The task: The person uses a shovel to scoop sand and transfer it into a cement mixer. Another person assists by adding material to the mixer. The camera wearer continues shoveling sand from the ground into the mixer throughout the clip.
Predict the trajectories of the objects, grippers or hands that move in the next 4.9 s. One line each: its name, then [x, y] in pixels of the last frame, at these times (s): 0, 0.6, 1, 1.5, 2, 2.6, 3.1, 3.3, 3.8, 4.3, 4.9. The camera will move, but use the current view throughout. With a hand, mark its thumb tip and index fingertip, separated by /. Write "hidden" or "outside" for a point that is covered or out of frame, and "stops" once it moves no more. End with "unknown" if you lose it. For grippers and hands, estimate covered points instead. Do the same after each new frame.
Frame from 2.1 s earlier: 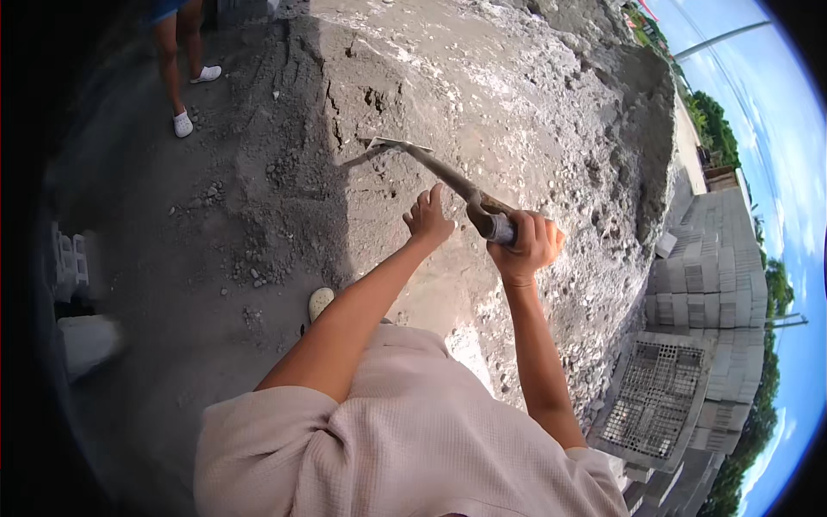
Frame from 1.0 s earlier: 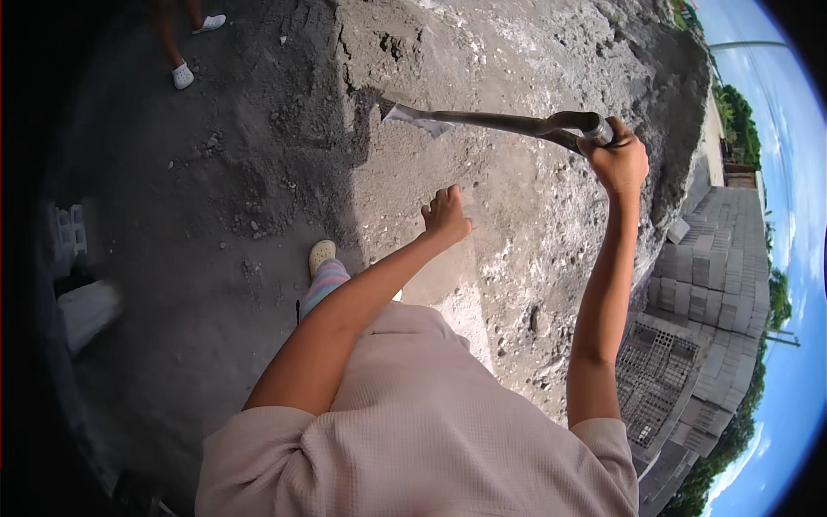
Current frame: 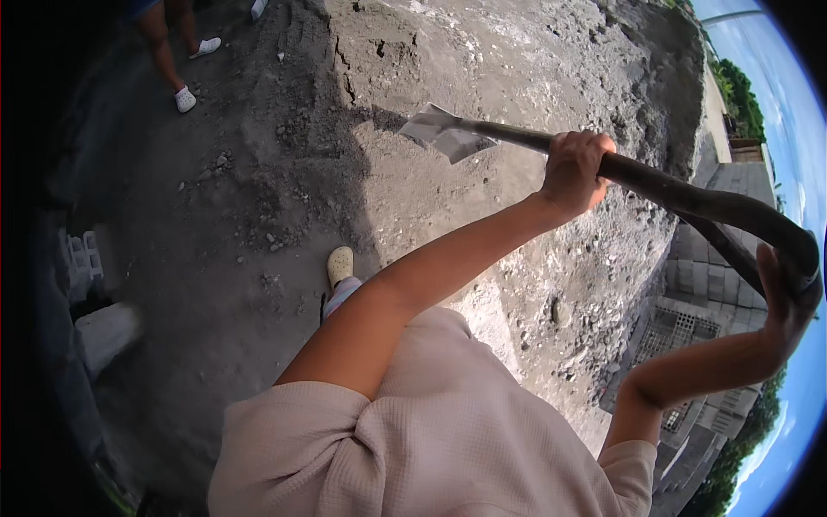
metal shovel with D-handle: [543, 142] [447, 205] [604, 156] [457, 195] [455, 214] [463, 212] [442, 238] [498, 229] [509, 149] [500, 200] [588, 137]
left hand: [594, 180]/[595, 156] [465, 229]/[458, 206] [662, 190]/[670, 176] [463, 222]/[446, 194] [463, 223]/[463, 209] [522, 211]/[516, 184] [455, 236]/[452, 218] [534, 231]/[532, 219] [528, 193]/[515, 146] [492, 216]/[482, 181] [637, 181]/[641, 165]
right hand: [748, 255]/[752, 242] [480, 313]/[483, 296] unknown

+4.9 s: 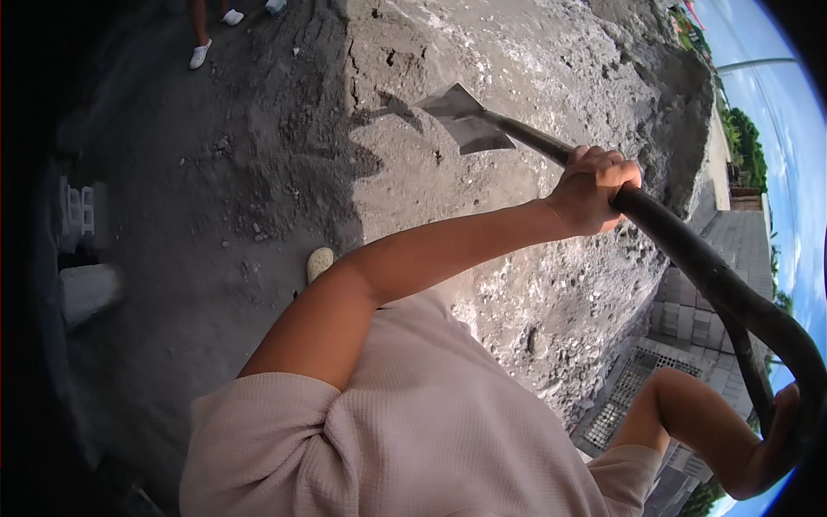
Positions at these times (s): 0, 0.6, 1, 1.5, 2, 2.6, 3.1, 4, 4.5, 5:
metal shovel with D-handle: [553, 150] [447, 212] [579, 196] [463, 238] [510, 176] [404, 220] [469, 145] [468, 145] [390, 182] [458, 170]
left hand: [609, 203]/[613, 186] [473, 223]/[452, 187] [653, 264]/[657, 256] [471, 262]/[463, 220] [600, 240]/[595, 224] [438, 229]/[426, 203] [615, 189]/[604, 164] [606, 234]/[603, 204] [427, 239]/[414, 194] [565, 237]/[567, 217]
right hand: [781, 356]/[786, 354] [489, 308]/[510, 280] unknown

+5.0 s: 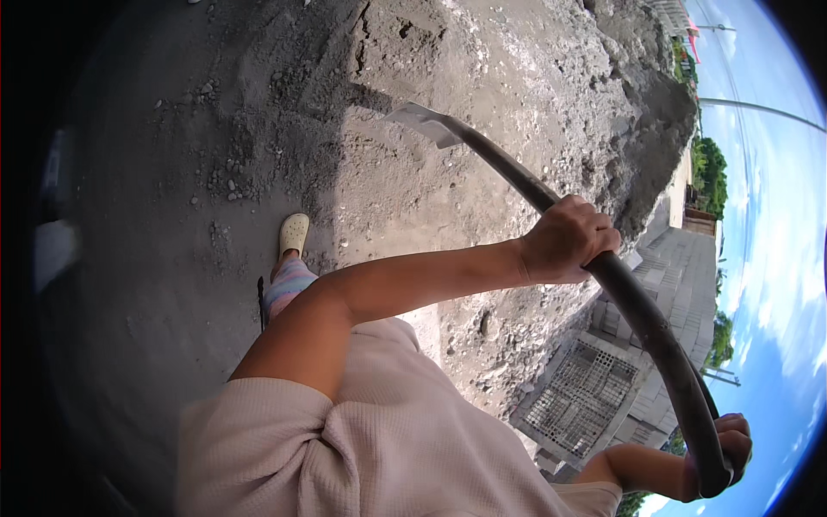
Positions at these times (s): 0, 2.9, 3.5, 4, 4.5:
metal shovel with D-handle: [532, 190] [649, 170] [449, 169] [447, 172] [437, 142]
left hand: [594, 259]/[603, 246] [669, 220]/[682, 214] [387, 238]/[381, 227] [330, 209]/[325, 201] [379, 189]/[373, 181]
right hand: [695, 448]/[709, 438] [723, 322]/[736, 315] [423, 262]/[424, 258] [412, 265]/[411, 259] [378, 227]/[380, 211]

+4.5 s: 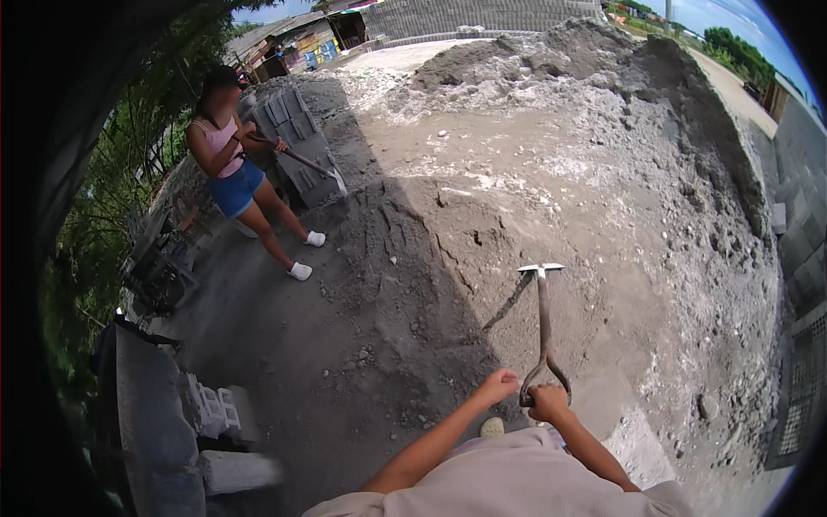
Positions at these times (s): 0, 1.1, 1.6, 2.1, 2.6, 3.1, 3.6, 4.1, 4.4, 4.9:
metal shovel with D-handle: [544, 323] [661, 320] [647, 272] [671, 175] [665, 240] [681, 204] [696, 194] [662, 265] [677, 216] [659, 263]
left hand: [523, 382]/[518, 378] [634, 358]/[631, 362] [648, 282]/[632, 273] [711, 164]/[709, 161] [657, 248]/[655, 240] [668, 211]/[666, 205] [699, 186]/[698, 175] [643, 268]/[638, 267] [688, 196]/[686, 189] [630, 285]/[624, 294]
right hand: [537, 408]/[534, 396] [668, 387]/[666, 380] [718, 310]/[716, 298] [806, 136]/[805, 133] [724, 224]/[722, 216] [730, 185]/[729, 173] [763, 162]/[761, 149] [713, 240]/[708, 235] [777, 168]/[773, 149] [712, 266]/[708, 258]

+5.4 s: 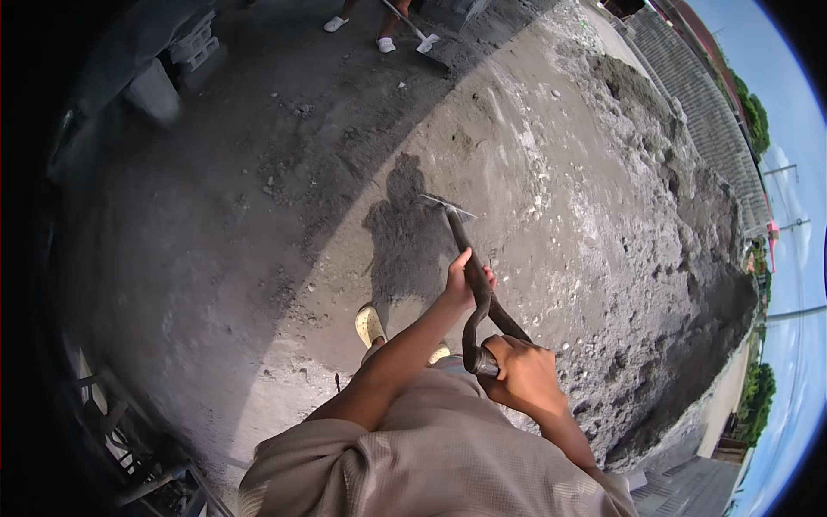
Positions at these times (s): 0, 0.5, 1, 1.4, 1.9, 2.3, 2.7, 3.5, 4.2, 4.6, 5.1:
metal shovel with D-handle: [467, 255] [533, 285] [458, 287] [415, 372] [426, 410] [404, 374] [415, 375] [287, 248] [219, 170] [261, 227] [320, 298]
left hand: [468, 247]/[483, 262] [501, 245]/[530, 259] [459, 257]/[455, 267] [419, 356]/[413, 360] [426, 404]/[423, 408] [409, 370]/[404, 371] [428, 382]/[423, 382] [309, 256]/[306, 258] [229, 172]/[230, 176] [269, 216]/[268, 221] [326, 270]/[319, 274]
right hand: [491, 373]/[494, 358] [626, 475]/[639, 460] [551, 451]/[535, 448] [491, 505]/[469, 510] [510, 514]/outside [462, 496]/[447, 499] [477, 488]/[463, 492] [368, 316]/[349, 325] [332, 213]/[314, 231] [396, 340]/[376, 347] [425, 446]/[403, 453]

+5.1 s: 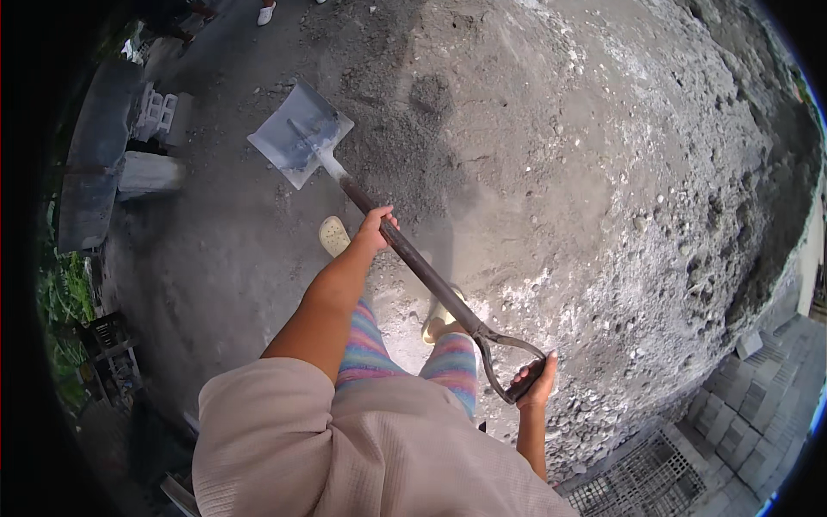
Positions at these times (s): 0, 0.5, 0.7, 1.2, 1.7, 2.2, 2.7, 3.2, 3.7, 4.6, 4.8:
metal shovel with D-handle: [394, 237] [485, 361] [472, 323] [452, 308] [415, 308] [204, 155] [162, 163] [321, 256] [354, 258] [407, 255] [395, 265]
left hand: [391, 207]/[385, 214] [497, 362]/[493, 364] [483, 316]/[478, 319] [462, 302]/[458, 303] [441, 329]/[435, 327] [218, 137]/[215, 141] [180, 145]/[180, 148] [334, 239]/[333, 245] [361, 227]/[353, 236] [421, 254]/[418, 255] [407, 263]/[405, 263]
right hand: [557, 354]/[536, 369] [573, 494]/[552, 503] [545, 442]/[527, 450] [523, 441]/[505, 445] [493, 388]/[472, 397] [309, 199]/[294, 219] [225, 167]/[221, 189] [480, 361]/[462, 370] [487, 409]/[465, 413] [434, 411]/[415, 408] [419, 417]/[401, 415]

